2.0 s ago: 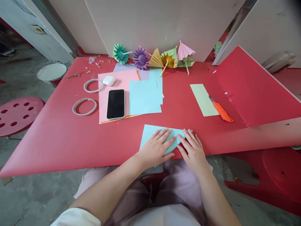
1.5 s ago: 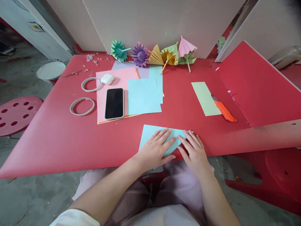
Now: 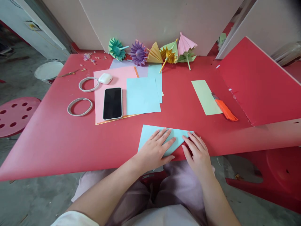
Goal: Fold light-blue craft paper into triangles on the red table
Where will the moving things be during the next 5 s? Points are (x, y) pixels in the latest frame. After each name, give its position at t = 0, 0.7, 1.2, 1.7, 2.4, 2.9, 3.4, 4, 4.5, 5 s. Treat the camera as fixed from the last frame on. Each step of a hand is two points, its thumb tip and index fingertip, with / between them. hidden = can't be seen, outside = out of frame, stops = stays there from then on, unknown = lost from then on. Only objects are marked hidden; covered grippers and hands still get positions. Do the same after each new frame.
light-blue folded craft paper: (161, 143) (162, 143) (160, 142) (160, 141) (160, 142) (160, 143) (160, 142) (159, 140) (153, 131) (179, 96)
right hand: (185, 146)/(183, 137) (184, 146)/(182, 136) (182, 146)/(181, 136) (181, 145)/(180, 136) (182, 145)/(181, 136) (182, 146)/(180, 136) (182, 146)/(181, 136) (182, 145)/(185, 131) (184, 136)/(178, 124) (211, 106)/(198, 95)

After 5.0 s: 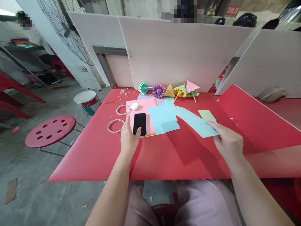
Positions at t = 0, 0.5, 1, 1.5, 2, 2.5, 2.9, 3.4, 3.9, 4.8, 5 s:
light-blue folded craft paper: (194, 122) (171, 140) (176, 151) (172, 150) (169, 156) (170, 157) stops
left hand: (140, 128)/(130, 115) (170, 153)/(173, 148) (170, 154)/(173, 148) (169, 155)/(171, 147) (169, 155)/(169, 153) (184, 171)/(178, 153) stops
right hand: (217, 130)/(207, 122) (195, 146)/(183, 141) (197, 156)/(191, 158) (182, 144)/(190, 145) (177, 142)/(184, 146) (177, 142)/(181, 146) (176, 143)/(180, 146) (175, 142)/(180, 146) (175, 142)/(180, 145) (175, 142)/(179, 145) (178, 140)/(178, 139)

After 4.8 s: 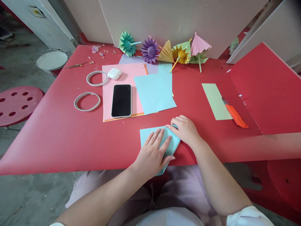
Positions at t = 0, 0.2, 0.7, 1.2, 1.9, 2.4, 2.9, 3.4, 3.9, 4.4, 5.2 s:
right hand: (167, 124)/(172, 127) (172, 123)/(171, 121) (181, 141)/(178, 130) (184, 138)/(181, 128) (185, 138)/(183, 128) stops

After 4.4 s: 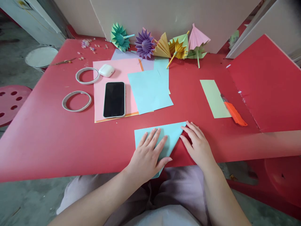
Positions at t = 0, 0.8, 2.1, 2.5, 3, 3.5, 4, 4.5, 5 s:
right hand: (183, 137)/(181, 127) (183, 136)/(181, 127) (184, 135)/(182, 124) (181, 137)/(178, 129) (189, 131)/(189, 122) (183, 135)/(179, 128) (185, 133)/(183, 125) stops

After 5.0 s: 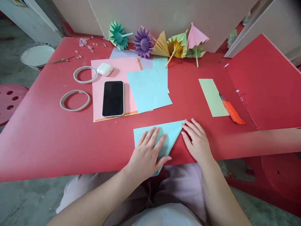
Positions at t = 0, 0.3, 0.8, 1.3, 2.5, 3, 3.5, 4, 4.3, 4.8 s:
light-blue folded craft paper: (155, 142) (155, 142) (155, 142) (155, 142) (155, 141) (157, 135) stops
right hand: (184, 133)/(181, 125) (181, 135)/(178, 125) (182, 134)/(178, 126) (181, 133)/(181, 124) (179, 133)/(181, 125) (182, 126)/(183, 121) stops

